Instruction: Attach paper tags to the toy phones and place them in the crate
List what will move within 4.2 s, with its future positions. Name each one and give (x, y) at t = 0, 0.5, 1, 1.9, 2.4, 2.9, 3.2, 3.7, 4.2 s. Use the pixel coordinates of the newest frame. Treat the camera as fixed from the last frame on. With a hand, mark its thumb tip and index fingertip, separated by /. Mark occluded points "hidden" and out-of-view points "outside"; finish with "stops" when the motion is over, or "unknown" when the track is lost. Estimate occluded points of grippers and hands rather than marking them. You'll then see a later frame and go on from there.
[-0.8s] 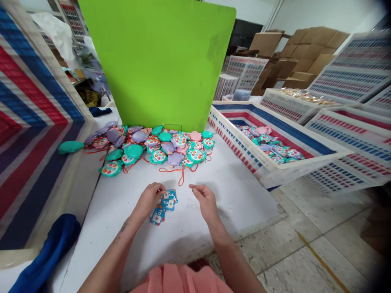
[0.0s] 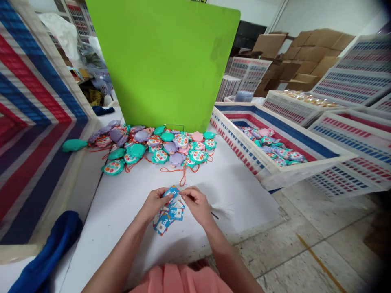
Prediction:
blue paper tag: (172, 194) (175, 194) (175, 196) (176, 197) (176, 200) (177, 204) (180, 203) (191, 200) (192, 200)
left hand: (175, 195)/(176, 195) (177, 194)/(180, 192) (180, 197)/(182, 196) (176, 194)/(181, 194) (175, 196)/(177, 197) (178, 198)/(179, 201) (175, 187)/(176, 189) (188, 155)/(188, 158) (193, 158)/(191, 159)
right hand: (184, 196)/(180, 194) (183, 199)/(181, 194) (184, 203)/(179, 198) (181, 198)/(184, 194) (178, 198)/(182, 193) (179, 198)/(179, 204) (183, 198)/(182, 201) (193, 195)/(193, 200) (195, 194)/(195, 198)

